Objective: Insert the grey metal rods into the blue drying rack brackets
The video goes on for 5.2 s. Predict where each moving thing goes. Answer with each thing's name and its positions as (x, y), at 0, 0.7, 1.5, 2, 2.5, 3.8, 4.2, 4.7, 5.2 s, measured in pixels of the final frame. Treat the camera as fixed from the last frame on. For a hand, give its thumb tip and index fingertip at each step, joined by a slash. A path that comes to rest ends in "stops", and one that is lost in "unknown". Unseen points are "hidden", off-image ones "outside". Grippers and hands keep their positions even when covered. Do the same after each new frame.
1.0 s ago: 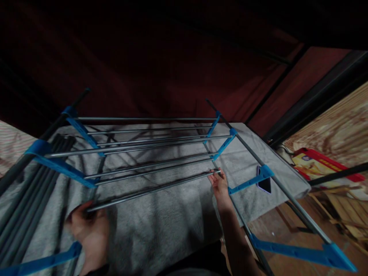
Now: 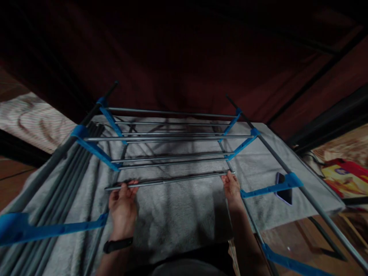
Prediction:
left hand: (128, 182)/(125, 187) (145, 184)/(142, 185) (145, 185)/(143, 185) (142, 185)/(142, 185) (128, 185)/(124, 186) (123, 183)/(114, 186) (132, 181)/(130, 184) (161, 180)/(154, 178) (164, 180)/(156, 177)

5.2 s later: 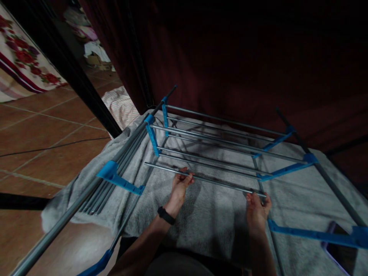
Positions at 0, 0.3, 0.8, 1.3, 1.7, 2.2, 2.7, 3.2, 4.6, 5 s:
grey metal rod: (201, 179) (201, 179) (201, 177) (204, 175) (198, 163) (186, 146) (194, 124) (219, 131) (199, 179) (203, 182)
left hand: (193, 175)/(186, 170) (192, 176)/(185, 169) (193, 175)/(188, 168) (203, 174)/(200, 168) (211, 168)/(210, 162) (212, 165)/(209, 151) (212, 169)/(211, 158) (212, 174)/(212, 168) (189, 181)/(194, 177) (187, 183)/(194, 179)
right hand: (253, 193)/(264, 195) (253, 194)/(264, 195) (252, 196)/(264, 195) (259, 204)/(267, 203) (252, 198)/(254, 197) (229, 193)/(228, 192) (214, 197)/(211, 196) (201, 201)/(197, 198) (242, 188)/(241, 185) (250, 190)/(250, 190)

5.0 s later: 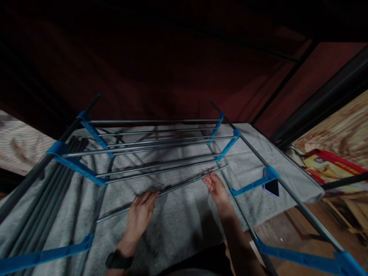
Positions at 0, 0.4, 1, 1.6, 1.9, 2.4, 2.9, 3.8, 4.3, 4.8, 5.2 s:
left hand: (153, 199)/(160, 191) (145, 201)/(150, 194) (127, 205)/(128, 199) (127, 205)/(128, 199) (127, 205)/(128, 199) (127, 205)/(129, 200) (123, 206)/(126, 202) (128, 211)/(136, 200) (141, 209)/(149, 198) (142, 205)/(147, 197) (124, 207)/(127, 200)
right hand: (211, 175)/(211, 175) (211, 175)/(214, 178) (211, 176)/(214, 179) (209, 177)/(212, 178) (210, 179)/(213, 179) (210, 178)/(214, 181) (212, 175)/(213, 178) (224, 176)/(227, 181) (222, 179)/(224, 180) (222, 176)/(224, 180) (220, 179)/(223, 179)

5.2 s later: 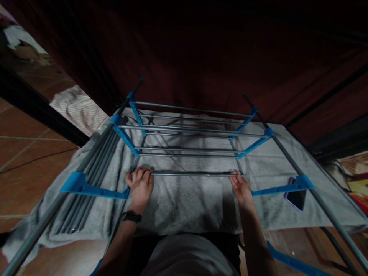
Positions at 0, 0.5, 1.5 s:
left hand: (151, 176)/(153, 171) (142, 171)/(135, 165) (139, 169)/(132, 170)

